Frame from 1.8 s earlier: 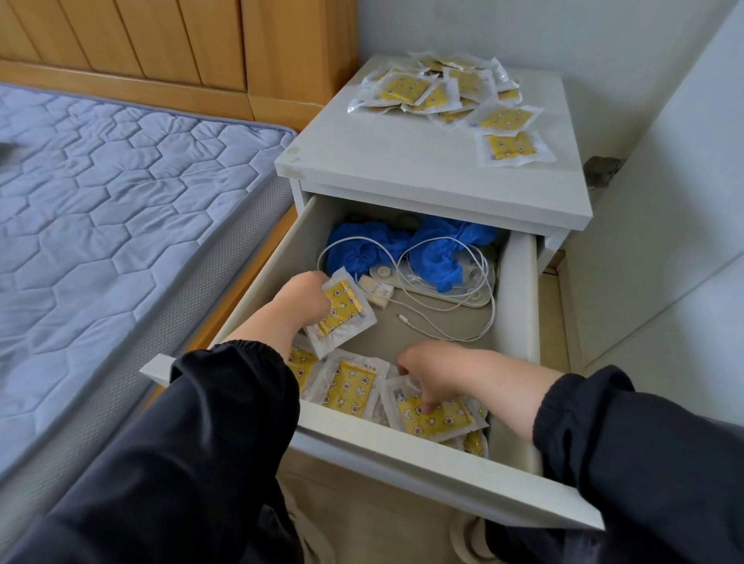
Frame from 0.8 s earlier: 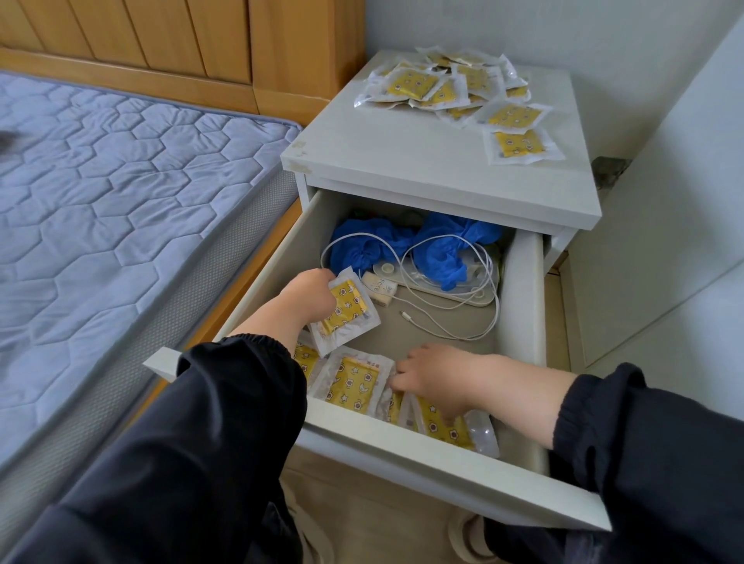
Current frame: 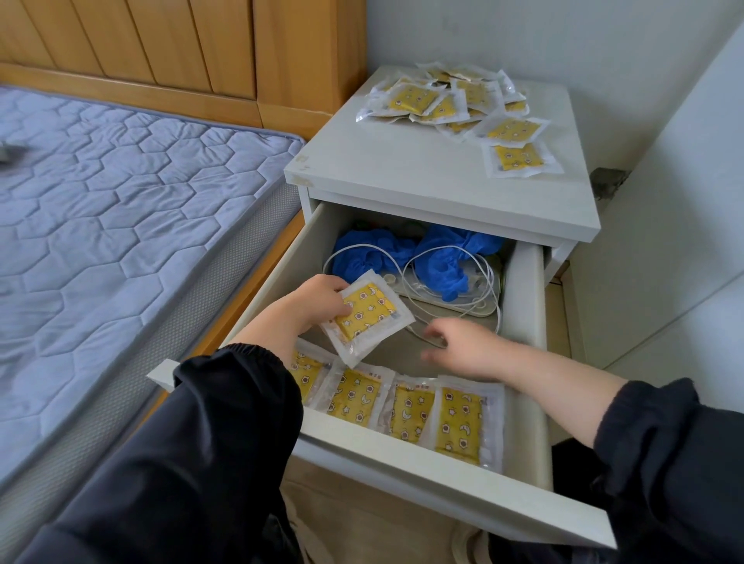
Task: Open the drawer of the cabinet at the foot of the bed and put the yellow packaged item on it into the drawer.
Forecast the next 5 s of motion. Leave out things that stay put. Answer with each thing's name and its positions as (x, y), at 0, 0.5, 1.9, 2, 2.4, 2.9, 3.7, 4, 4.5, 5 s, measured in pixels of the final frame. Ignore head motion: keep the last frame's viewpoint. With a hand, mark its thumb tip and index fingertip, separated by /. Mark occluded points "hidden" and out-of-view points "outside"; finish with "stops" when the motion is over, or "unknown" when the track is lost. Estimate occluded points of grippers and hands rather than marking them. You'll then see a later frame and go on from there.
yellow packet in clear wrapper: (365, 313) (332, 344) (354, 393) (354, 393) (354, 393) hidden hidden hidden hidden hidden
yellow packet in clear wrapper: (518, 157) (518, 157) (518, 157) (518, 157) (518, 157) (503, 159) (469, 165) (466, 157) (469, 163) (477, 172)
yellow packet in clear wrapper: (513, 130) (513, 130) (513, 130) (513, 130) (513, 130) (513, 130) (490, 141) (485, 136) (471, 143) (474, 155)
left hand: (352, 309)/(356, 293) (322, 322)/(335, 300) (382, 246)/(396, 237) (393, 219)/(407, 208) (437, 160)/(428, 146) (446, 150)/(426, 119) (471, 181)/(444, 126) (460, 169)/(436, 116) (464, 170)/(444, 114) (461, 151)/(449, 145)
right hand: (415, 355)/(418, 327) (364, 339)/(370, 341) (443, 253)/(435, 260) (471, 217)/(453, 222) (525, 172)/(552, 140) (505, 157)/(504, 135) (490, 155)/(504, 131) (481, 157)/(495, 148) (467, 176)/(475, 139) (473, 168)/(488, 148)

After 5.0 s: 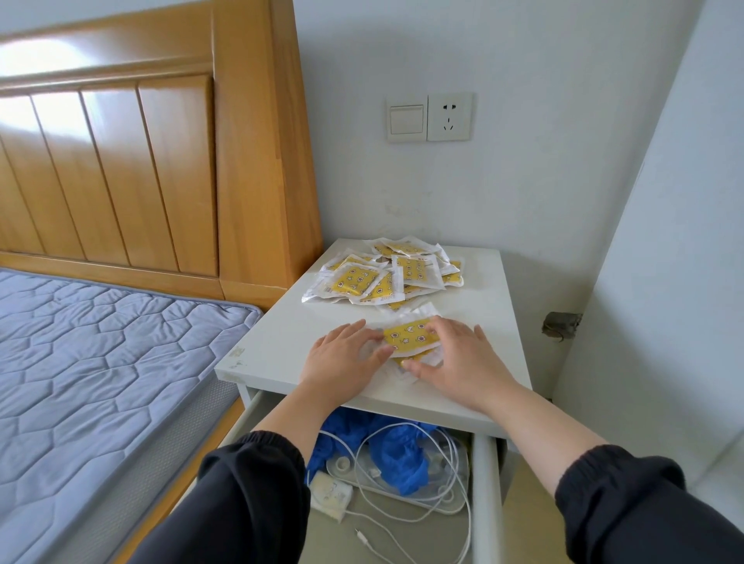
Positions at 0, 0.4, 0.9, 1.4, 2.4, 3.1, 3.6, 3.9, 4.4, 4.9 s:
yellow packet in clear wrapper: (413, 357) (410, 352) (400, 357) (401, 346) (389, 359) (346, 322) (337, 317) (334, 317) (339, 320) (341, 324)
yellow packet in clear wrapper: (410, 336) (406, 336) (399, 350) (401, 340) (392, 351) (348, 312) (339, 309) (336, 309) (341, 312) (343, 315)
yellow packet in clear wrapper: (381, 286) (381, 286) (381, 286) (381, 286) (381, 286) (381, 286) (374, 291) (381, 314) (404, 339) (404, 339)
yellow packet in clear wrapper: (413, 269) (413, 269) (413, 269) (413, 269) (413, 269) (413, 269) (419, 270) (432, 289) (447, 314) (476, 326)
left hand: (391, 342)/(384, 328) (381, 322)/(377, 316) (386, 355)/(386, 323) (376, 345)/(346, 292) (365, 324)/(365, 313) (339, 314)/(339, 300) (329, 308)/(324, 293) (326, 312)/(324, 298) stops
right hand: (404, 359)/(421, 332) (405, 359)/(413, 328) (414, 345)/(437, 313) (417, 348)/(432, 288) (413, 337)/(395, 310) (424, 276)/(424, 273) (385, 305)/(394, 286) (412, 328)/(407, 312) (429, 310)/(473, 312) (472, 322)/(491, 327)

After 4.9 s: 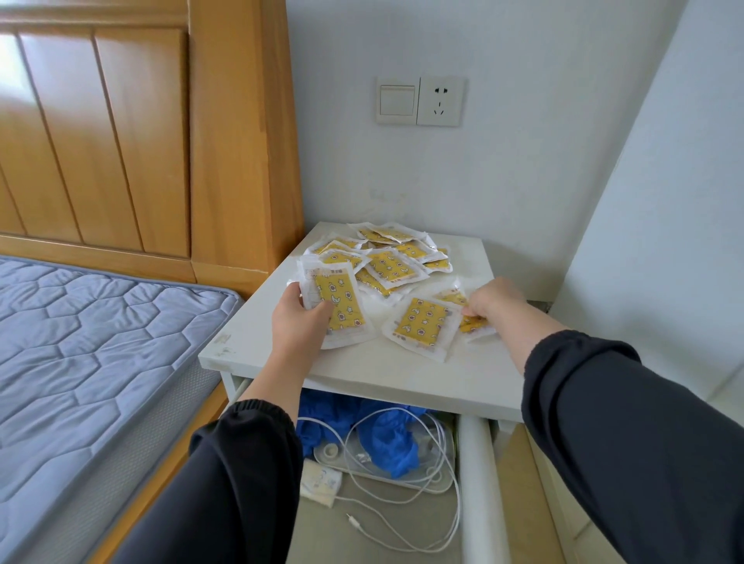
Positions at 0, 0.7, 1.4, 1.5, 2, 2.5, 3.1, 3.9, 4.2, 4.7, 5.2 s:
yellow packet in clear wrapper: (336, 309) (339, 318) (336, 316) (336, 316) (351, 351) (287, 558) outside outside outside outside outside
yellow packet in clear wrapper: (338, 300) (342, 308) (338, 307) (338, 306) (355, 342) (290, 548) outside outside outside (382, 530) outside
yellow packet in clear wrapper: (421, 322) (421, 322) (437, 338) (438, 338) (447, 388) outside outside outside outside hidden hidden
yellow packet in clear wrapper: (465, 312) (460, 296) (457, 334) (453, 334) (443, 365) (378, 530) outside outside outside hidden hidden
left hand: (326, 298)/(322, 283) (329, 303)/(325, 288) (325, 302)/(320, 286) (326, 302)/(320, 287) (340, 338)/(334, 322) (281, 523)/(276, 491) outside/(224, 533) (220, 529)/(215, 484) (284, 548)/(289, 518) outside/(322, 538) outside
right hand: (463, 308)/(482, 313) (488, 285)/(476, 285) (458, 337)/(396, 313) (455, 341)/(400, 307) (413, 371)/(428, 344) (371, 511)/(373, 502) outside outside (319, 526)/(340, 475) (405, 481)/(404, 476) outside

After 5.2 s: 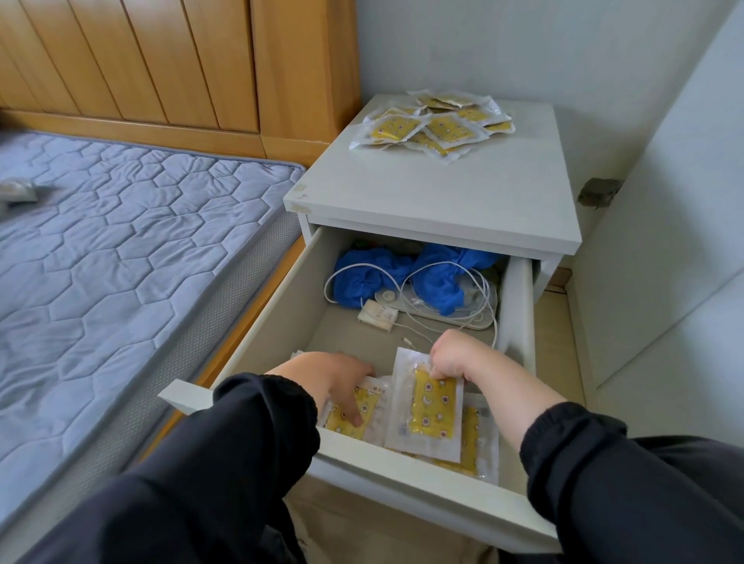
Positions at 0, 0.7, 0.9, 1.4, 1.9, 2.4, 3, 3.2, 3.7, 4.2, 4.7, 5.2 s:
yellow packet in clear wrapper: (432, 402) (421, 437) stops
yellow packet in clear wrapper: (394, 128) (394, 128) (394, 128) (394, 128) (394, 128) (394, 128) (394, 128) (407, 130) (430, 156) (432, 174) (416, 180) (384, 164)
yellow packet in clear wrapper: (449, 129) (449, 129) (449, 129) (449, 129) (449, 129) (449, 129) (449, 129) (448, 128) (467, 147) (487, 139) (512, 118) (500, 84)
yellow packet in clear wrapper: hidden hidden hidden hidden hidden hidden hidden (392, 109) (414, 119) (424, 133) (424, 133) (421, 142)
yellow packet in clear wrapper: (429, 143) (429, 143) (429, 143) (429, 143) (429, 143) (429, 143) (429, 143) (429, 143) (437, 181) (453, 188) (444, 174) (444, 174)
yellow packet in clear wrapper: hidden hidden hidden hidden hidden (472, 111) (472, 111) (465, 113) (476, 131) (481, 147) stops
left hand: (358, 422)/(373, 377) (381, 418)/(391, 378) (380, 422)/(391, 380) (383, 357)/(388, 345) (406, 232)/(420, 229) (416, 182)/(400, 150) (413, 126)/(396, 94) (414, 147)/(409, 117) (435, 161)/(430, 144) (433, 177)/(406, 141) (382, 158)/(390, 154) (350, 152)/(350, 153)
right hand: (429, 371)/(435, 368) (411, 411)/(427, 397) (404, 433)/(417, 393) (411, 375)/(416, 369) (462, 235)/(456, 241) (478, 175)/(495, 149) (461, 116)/(476, 94) (447, 134)/(453, 117) (453, 159)/(458, 143) (485, 174)/(494, 151) (512, 170)/(528, 143) (452, 171)/(429, 129)

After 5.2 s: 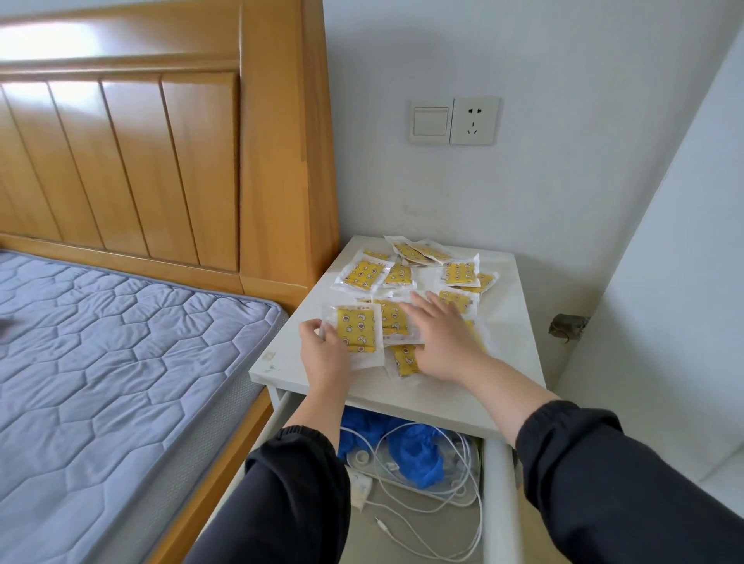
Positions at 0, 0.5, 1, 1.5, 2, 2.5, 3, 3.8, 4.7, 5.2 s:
yellow packet in clear wrapper: (357, 329) (361, 328) (356, 330) (360, 330) (362, 333) (363, 335) (392, 410) (305, 515) outside outside
yellow packet in clear wrapper: (472, 337) (472, 337) (472, 337) (466, 341) (462, 323) (462, 336) (497, 409) outside outside outside
yellow packet in clear wrapper: (392, 319) (392, 321) (361, 343) (371, 350) (373, 354) (372, 354) (393, 443) (302, 544) outside outside
left hand: (322, 324)/(322, 321) (334, 326)/(345, 321) (346, 324)/(346, 321) (352, 330)/(335, 312) (355, 330)/(339, 309) (356, 333)/(338, 309) (382, 417)/(380, 382) (295, 510)/(294, 483) outside/(282, 542) outside/(337, 539)
right hand: (424, 343)/(400, 299) (443, 290)/(432, 285) (392, 344)/(361, 324) (453, 350)/(487, 325) (451, 327)/(473, 323) (448, 339)/(474, 336) (486, 380)/(473, 372) outside outside outside

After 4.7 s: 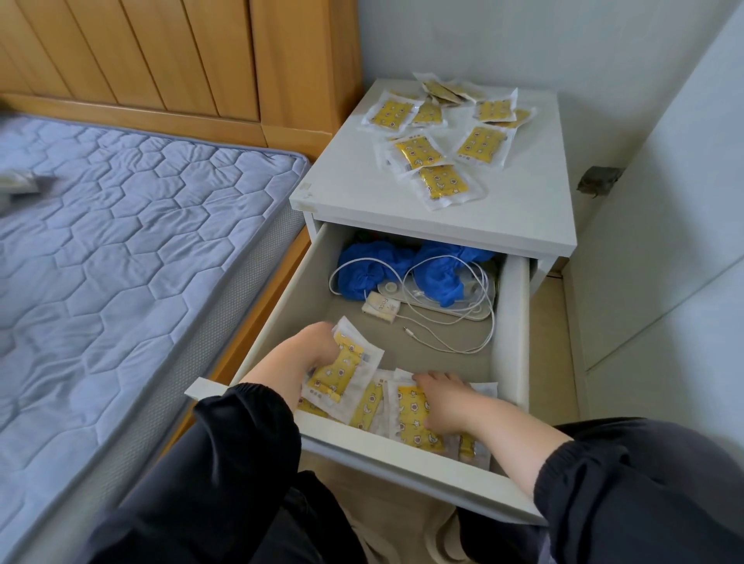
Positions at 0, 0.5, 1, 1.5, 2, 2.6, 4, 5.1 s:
yellow packet in clear wrapper: (336, 366) (341, 392) (356, 404) (357, 403) (362, 410) (362, 405) hidden hidden
yellow packet in clear wrapper: (329, 384) (336, 400) hidden hidden hidden hidden hidden hidden
left hand: (327, 353)/(330, 337) (352, 367)/(375, 333) (328, 411)/(356, 362) (342, 413)/(350, 359) (382, 422)/(397, 377) (353, 409)/(369, 365) (403, 178)/(378, 143) (419, 189)/(439, 183)
right hand: (434, 417)/(414, 370) (433, 414)/(414, 369) (432, 418)/(419, 376) (404, 417)/(420, 371) (403, 430)/(414, 376) (397, 385)/(417, 356) (464, 199)/(483, 160) (457, 237)/(453, 175)

